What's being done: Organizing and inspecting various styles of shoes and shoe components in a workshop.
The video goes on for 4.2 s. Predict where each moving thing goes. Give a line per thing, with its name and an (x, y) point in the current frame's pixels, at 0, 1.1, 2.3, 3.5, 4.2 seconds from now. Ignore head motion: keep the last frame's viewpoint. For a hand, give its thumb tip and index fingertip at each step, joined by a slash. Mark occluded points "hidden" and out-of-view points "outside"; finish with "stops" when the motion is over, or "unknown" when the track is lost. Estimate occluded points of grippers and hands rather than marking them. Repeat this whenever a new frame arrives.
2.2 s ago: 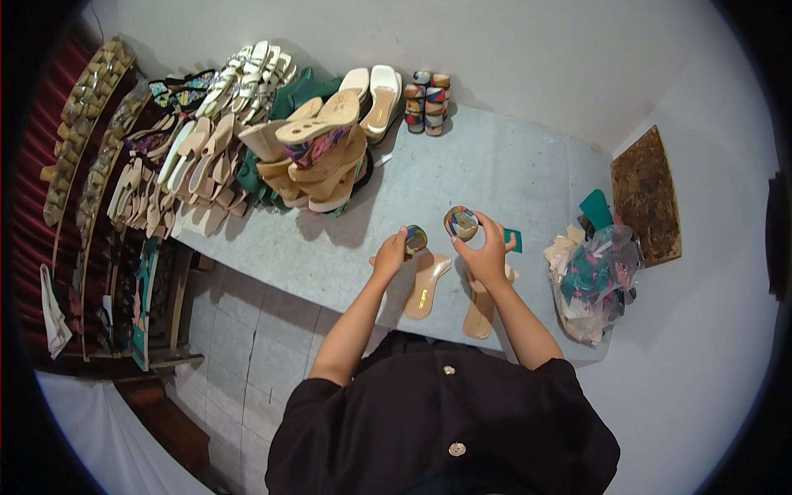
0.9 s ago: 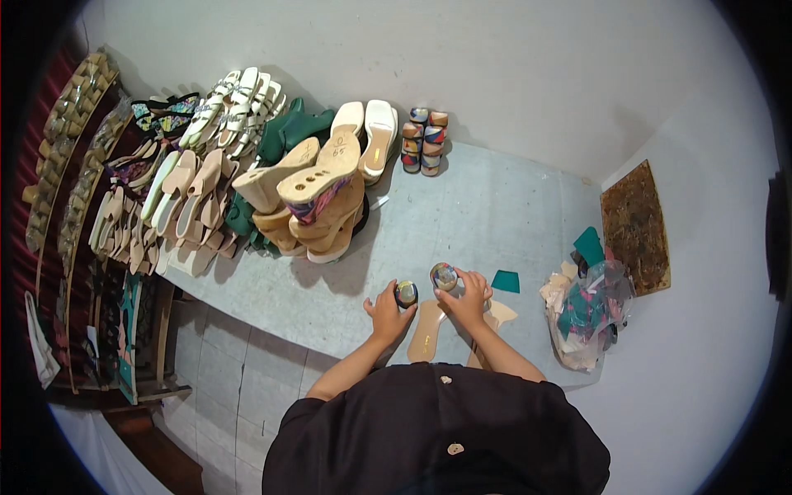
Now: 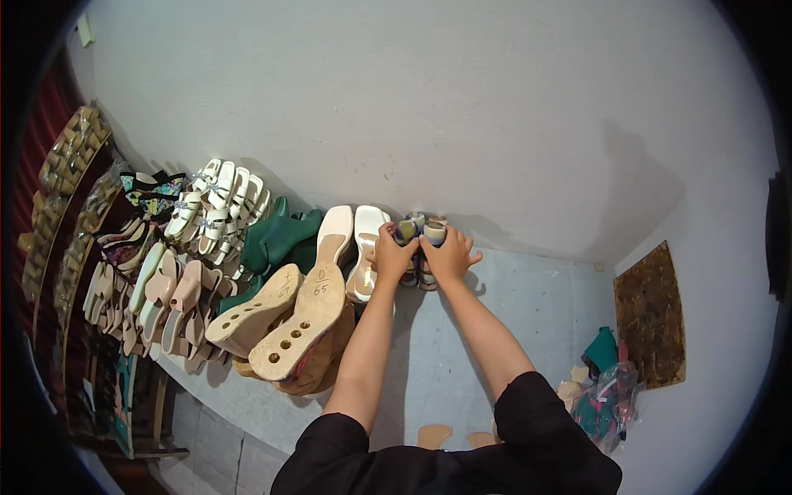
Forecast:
clear plastic bag of scraps: (603, 406) (603, 406) (593, 419) (587, 408) (609, 309)
left hand: (415, 239)/(392, 225) (525, 424)/(531, 401) (594, 399)/(595, 385) (591, 386)/(587, 375) (629, 278)/(625, 261)
right hand: (424, 238)/(448, 230) (617, 433)/(635, 434) (598, 424)/(610, 404) (599, 422)/(604, 410) (599, 336)/(612, 312)

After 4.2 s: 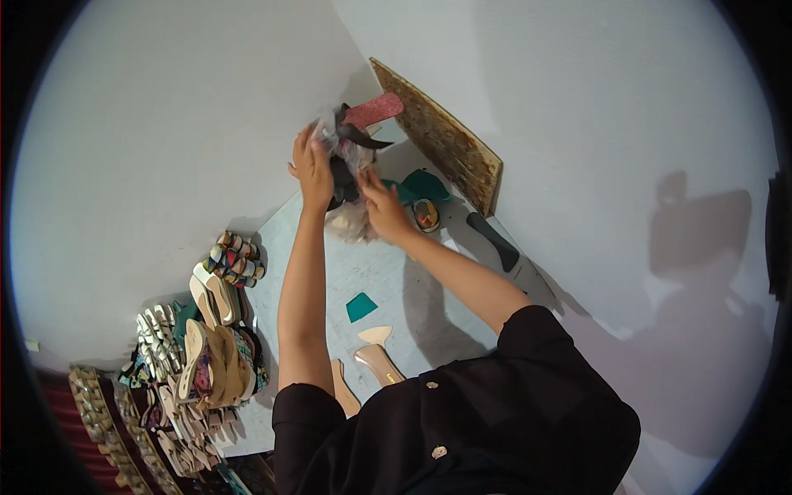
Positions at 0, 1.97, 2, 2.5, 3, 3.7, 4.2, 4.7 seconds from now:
multicolored block heel: hidden (377, 337) (373, 340) (312, 366) (298, 359) (304, 352) (229, 289) (209, 235)
multicolored block heel: (426, 214) (393, 334) (389, 337) (342, 346) (319, 332) (315, 333) (229, 275) (208, 233)
clear plastic bag of scraps: (346, 176) (374, 178) stops
left hand: (316, 145)/(308, 134) (400, 343)/(367, 323) (396, 346)/(363, 327) (335, 372)/(306, 358) (318, 368)/(297, 350) (325, 358)/(302, 347) (246, 290)/(226, 291) (216, 238)/(206, 239)
right hand: (367, 201)/(357, 173) (405, 342)/(406, 305) (402, 345)/(403, 307) (365, 347)/(349, 327) (335, 321)/(324, 322) (332, 340)/(328, 316) (254, 276)/(251, 255) (220, 234)/(224, 208)

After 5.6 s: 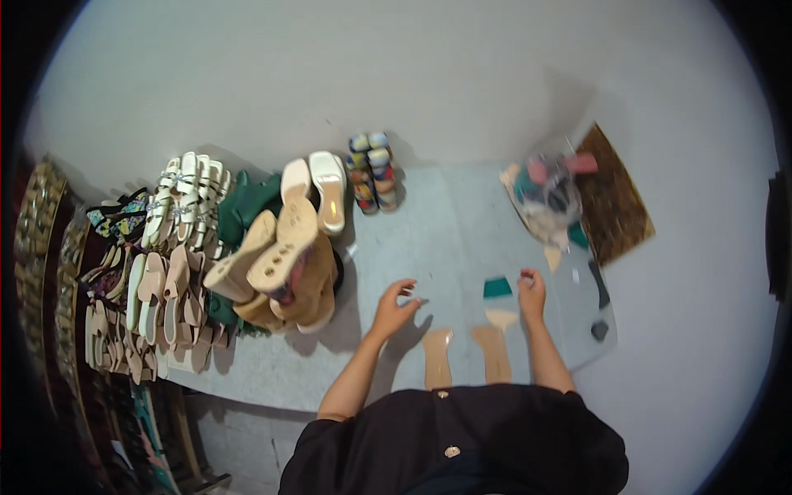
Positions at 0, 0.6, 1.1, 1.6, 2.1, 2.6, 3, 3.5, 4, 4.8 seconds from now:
tan insole with gold logo: (437, 358) (434, 356) (436, 366) (399, 370) (369, 296) (362, 244) stops
tan insole with gold logo: (493, 354) (486, 350) (478, 351) (461, 343) (416, 283) (403, 243) stops
cream leather scrap: (501, 318) (501, 318) (501, 318) (501, 318) (501, 318) (501, 318) (501, 318) (501, 318) (498, 327) (588, 313)
left hand: (419, 300)/(412, 280) (443, 373)/(416, 357) (440, 383)/(423, 371) (410, 384)/(387, 372) (378, 315)/(359, 304) (379, 260)/(350, 250) (381, 257)/(353, 246) (365, 339)/(359, 326) (444, 353)/(444, 342) (498, 298)/(495, 294)
right hand: (519, 281)/(521, 272) (484, 367)/(503, 340) (479, 372)/(489, 347) (465, 354)/(470, 326) (424, 295)/(427, 268) (410, 253)/(419, 234) (404, 255)/(417, 235) (447, 285)/(452, 265) (494, 338)/(501, 323) (579, 319)/(583, 312)

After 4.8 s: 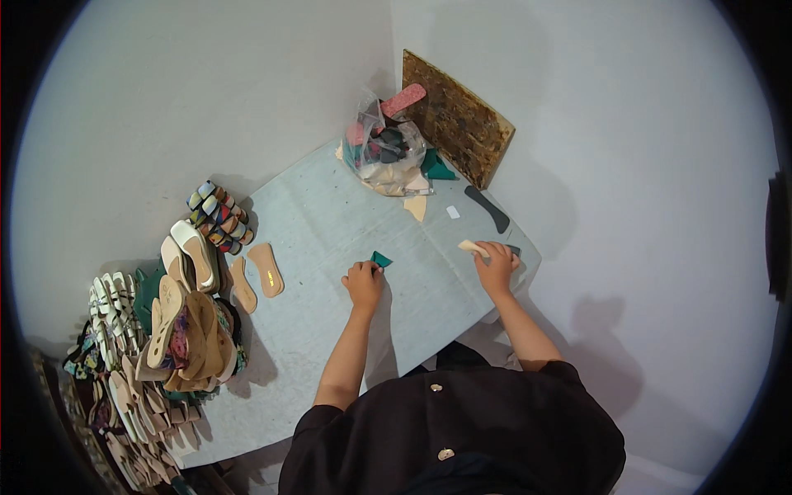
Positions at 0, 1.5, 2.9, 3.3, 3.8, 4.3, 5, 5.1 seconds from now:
small teal trapezoid scrap: (381, 260) (380, 113) hidden (386, 128) stops
cream leather scrap: (473, 247) (383, 92) hidden (382, 95) stops
cream leather scrap: (416, 207) (433, 182) hidden hidden hidden hidden hidden hidden
long black curved strip: (489, 208) (489, 208) (387, 114) (398, 133) (398, 133) hidden hidden hidden
large teal leather piece: (437, 166) (437, 166) (437, 166) (437, 166) (432, 170) (407, 102) (344, 141) (343, 146)
left hand: (381, 271)/(376, 268) (377, 131)/(371, 112) (355, 140)/(355, 128) (356, 138)/(355, 124) (365, 140)/(363, 126) (353, 138)/(347, 126) (351, 162)/(347, 166) (343, 161)/(343, 163)
right hand: (475, 255)/(476, 246) (441, 187)/(440, 181) (378, 127)/(390, 116) (416, 140)/(422, 129) (435, 186)/(435, 181) (427, 126)/(426, 114) (379, 157)/(359, 148) (378, 162)/(360, 155)

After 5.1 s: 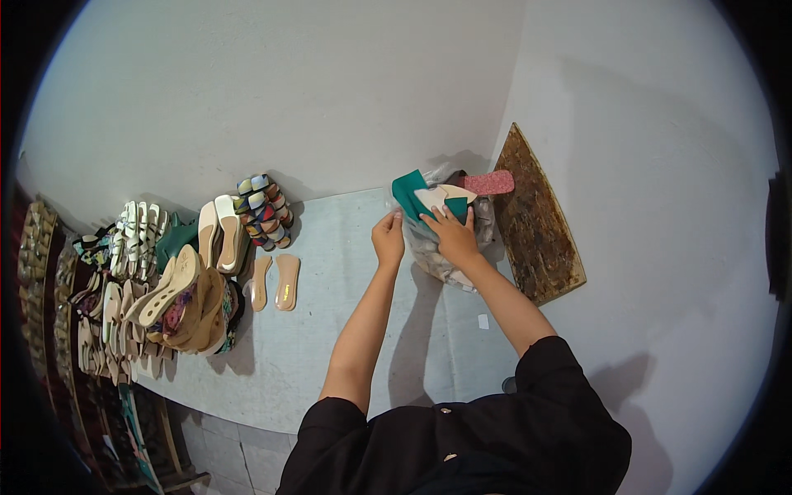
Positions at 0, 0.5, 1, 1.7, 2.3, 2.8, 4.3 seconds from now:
clear plastic bag of scraps: (445, 235) (450, 231) (451, 233) (454, 230) (454, 230) (444, 239) (468, 217)
large teal leather piece: (415, 198) (447, 233) (441, 237) stops
small dark gray scrap: (509, 385) (509, 385) (509, 385) (509, 385) (487, 246) hidden hidden
left hand: (406, 218)/(406, 217) (414, 224)/(413, 214) (413, 222)/(409, 211) (442, 254)/(414, 226) (395, 338)/(384, 321) (365, 374)/(355, 363) (406, 369)/(398, 353)
right hand: (441, 234)/(426, 218) (452, 256)/(448, 242) (474, 313)/(472, 306) (526, 365)/(534, 350) (473, 260)/(494, 242) (426, 218)/(429, 196) (437, 309)/(448, 284)

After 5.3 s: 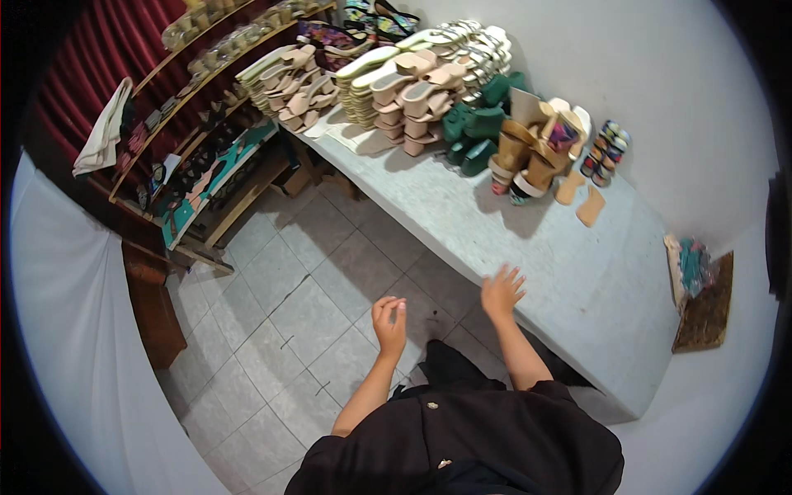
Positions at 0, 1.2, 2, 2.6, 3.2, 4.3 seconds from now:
left hand: (399, 305)/(401, 305) (216, 220)/(206, 218) (189, 189)/(180, 187) (214, 136)/(203, 134) (226, 132)/(208, 131) (196, 161)/(199, 154)
right hand: (476, 281)/(492, 264) (251, 183)/(256, 186) (217, 157)/(217, 153) (224, 128)/(229, 113) (228, 126)/(235, 112) (217, 132)/(227, 124)

